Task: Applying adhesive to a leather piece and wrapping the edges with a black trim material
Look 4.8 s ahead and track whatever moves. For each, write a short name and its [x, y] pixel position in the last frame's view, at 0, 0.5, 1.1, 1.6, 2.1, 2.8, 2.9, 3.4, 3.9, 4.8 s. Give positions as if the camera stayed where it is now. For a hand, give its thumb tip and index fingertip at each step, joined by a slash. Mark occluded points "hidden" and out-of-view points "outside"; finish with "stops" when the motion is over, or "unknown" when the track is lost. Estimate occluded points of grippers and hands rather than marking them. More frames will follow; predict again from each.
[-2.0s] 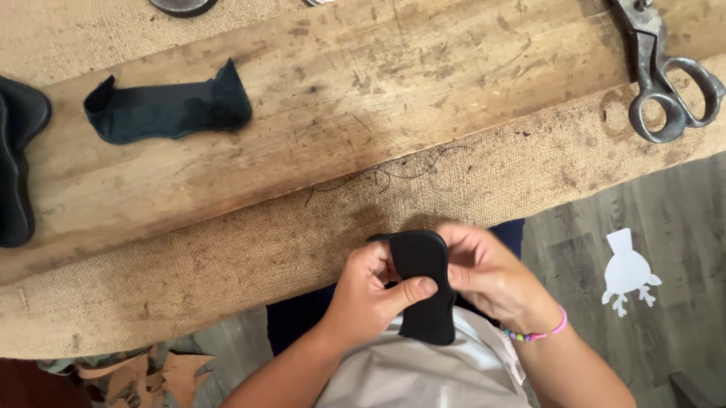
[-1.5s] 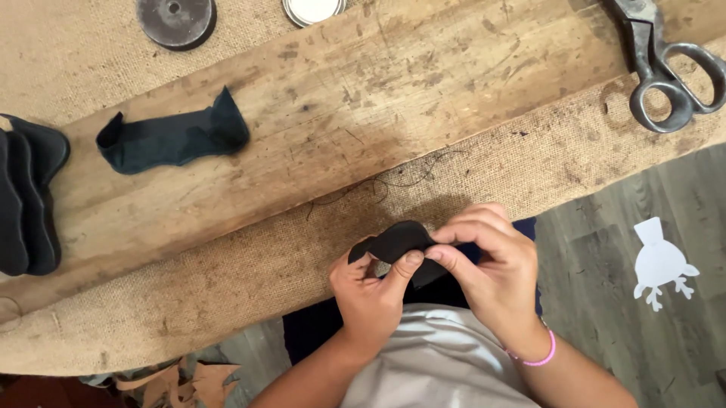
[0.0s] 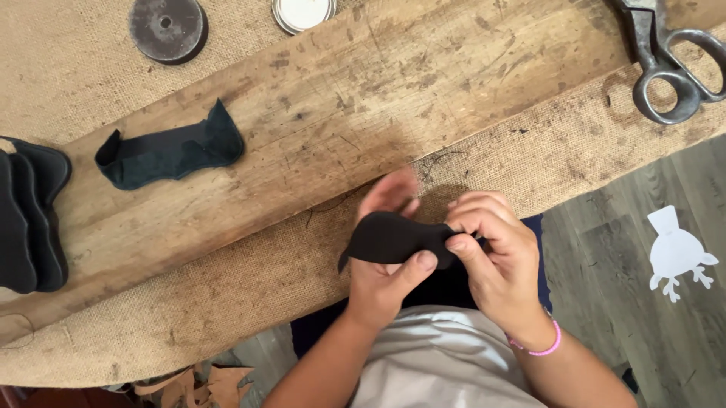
leather piece with black trim: [406, 240] [386, 219] [386, 208] [388, 216] [384, 216] [391, 237] [396, 245] [373, 252] [368, 248] [424, 289]
left hand: [431, 252]/[395, 182] [420, 213]/[414, 202] [420, 214]/[405, 205] [425, 212]/[412, 210] [408, 226]/[392, 214] [415, 251]/[398, 261] [423, 258]/[397, 273] [407, 253]/[396, 251] [400, 248]/[391, 245] [421, 280]/[419, 276]
right hand: [452, 239]/[450, 239] [427, 230]/[444, 211] [432, 219]/[440, 201] [432, 216]/[439, 215] [432, 244]/[468, 252] [416, 278]/[456, 279] [425, 282]/[465, 285] [426, 268]/[452, 286] [428, 267]/[433, 291] [464, 236]/[434, 247]

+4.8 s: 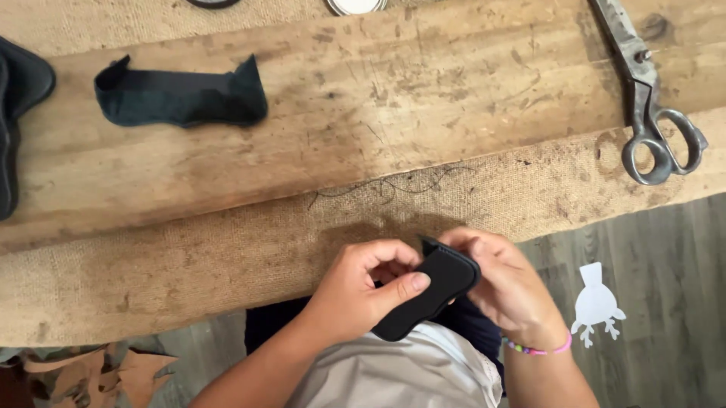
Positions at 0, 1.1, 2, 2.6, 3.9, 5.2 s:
leather piece with black trim: [427, 290] [436, 285] [432, 276] [450, 273] [435, 262] [479, 216]
left hand: [428, 280]/[423, 276] [448, 291]/[436, 289] [444, 289]/[440, 278] [460, 301]/[464, 291] [444, 261]/[443, 235] [442, 253]/[428, 238]
right hand: [477, 245]/[438, 252] [477, 229]/[455, 263] [477, 276]/[463, 280] [488, 280]/[478, 283] [488, 232]/[491, 234] [475, 263]/[455, 244]

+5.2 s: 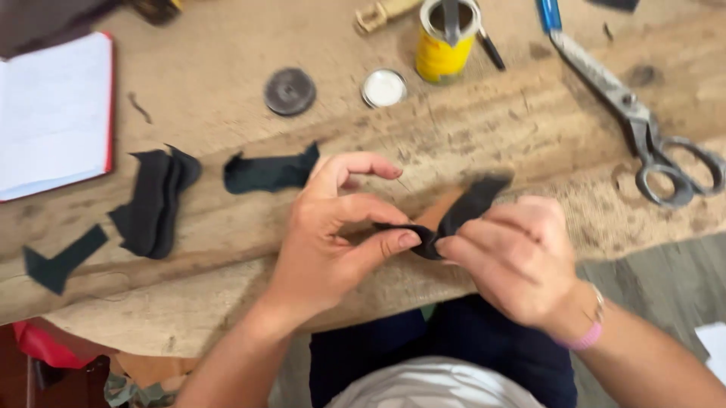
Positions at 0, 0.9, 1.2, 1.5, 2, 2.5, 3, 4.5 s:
leather piece with black trim: [448, 215] [420, 145] [420, 149] [418, 146] [414, 146] [418, 135] [417, 147] [409, 144]
left hand: [418, 236]/[410, 228] [398, 197]/[394, 189] [391, 198]/[388, 190] [393, 194]/[390, 187] [389, 192]/[390, 193] [395, 198]/[395, 185] [388, 185]/[386, 177] [385, 177]/[378, 183]
right hand: [458, 254]/[442, 241] [406, 206]/[405, 177] [414, 190]/[416, 185] [412, 187]/[416, 186] [407, 188]/[394, 200] [400, 197]/[399, 193] [402, 195]/[404, 187] [399, 211]/[393, 197]

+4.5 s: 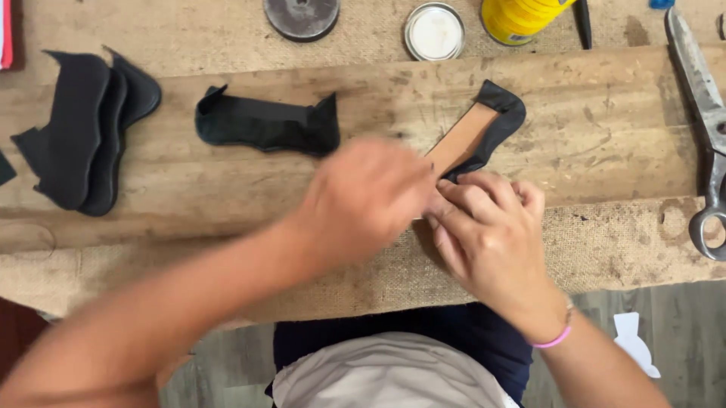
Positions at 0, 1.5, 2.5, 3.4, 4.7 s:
leather piece with black trim: [471, 142] [429, 176] [457, 144] [453, 134] [455, 135]
left hand: [435, 187]/[420, 188] [442, 270]/[450, 213] [428, 222]/[445, 195] [427, 218]/[443, 183] [423, 202]/[431, 175]
right hand: [429, 218]/[425, 198] [442, 199]/[448, 168] [499, 195]/[492, 172] [470, 183]/[461, 159] [476, 218]/[461, 181]

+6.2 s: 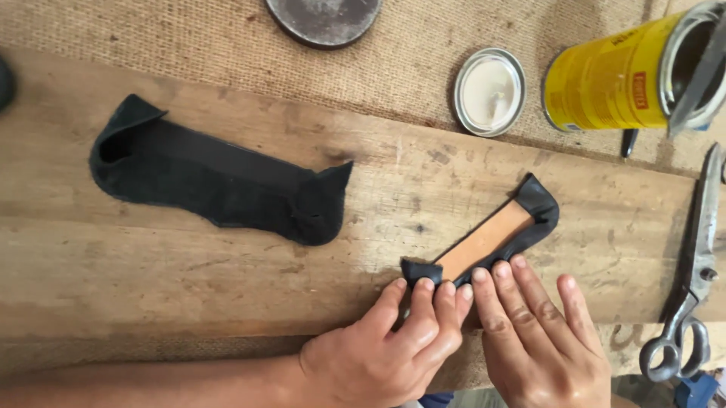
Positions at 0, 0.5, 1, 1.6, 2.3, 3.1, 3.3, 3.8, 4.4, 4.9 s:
leather piece with black trim: [485, 240] [492, 250] [492, 256] [501, 261] [492, 259] [473, 357] [456, 349] outside [457, 336] [460, 367]
left hand: [448, 342]/[464, 293] [440, 345]/[474, 313] [440, 354]/[478, 329] [447, 357]/[476, 340] [449, 369]/[472, 335] outside/[527, 383] outside outside [394, 395]/[412, 353] [400, 388]/[391, 365]
right hand: [486, 311]/[475, 273] [504, 337]/[490, 289] [576, 279]/[557, 239] [624, 242]/[590, 218] [531, 251]/[536, 207] outside/[566, 380] outside/[517, 387] outside/[503, 407] [533, 370]/[527, 360] [526, 368]/[528, 357]

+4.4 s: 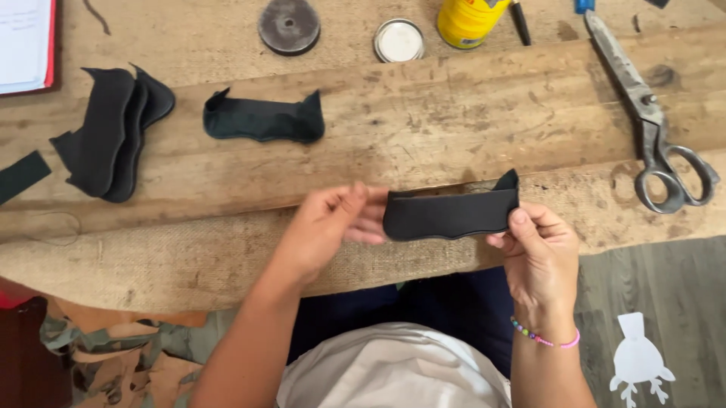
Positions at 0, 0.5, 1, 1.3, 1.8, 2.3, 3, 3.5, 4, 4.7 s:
leather piece with black trim: [451, 213] [447, 219] [164, 98] [84, 125] [68, 134] stops
leather piece with black trim: [264, 119] [264, 119] [264, 119] [264, 119] [264, 119] [285, 122] [462, 188] [423, 106] [424, 84] [422, 86]
left hand: [361, 183]/[388, 189] [386, 213]/[385, 213] [115, 183]/[117, 191] [56, 177]/[56, 185] [118, 141]/[110, 146] [294, 145]/[283, 127] [430, 184]/[441, 176] [449, 68]/[415, 105] [448, 51]/[426, 63] [440, 62]/[442, 52]
right hand: [516, 213]/[510, 210] [513, 218]/[513, 211] [540, 202]/[528, 199] [546, 199]/[530, 194] [525, 209]/[513, 204] [508, 215]/[500, 205] [515, 186]/[509, 164] [502, 16]/outside outside outside

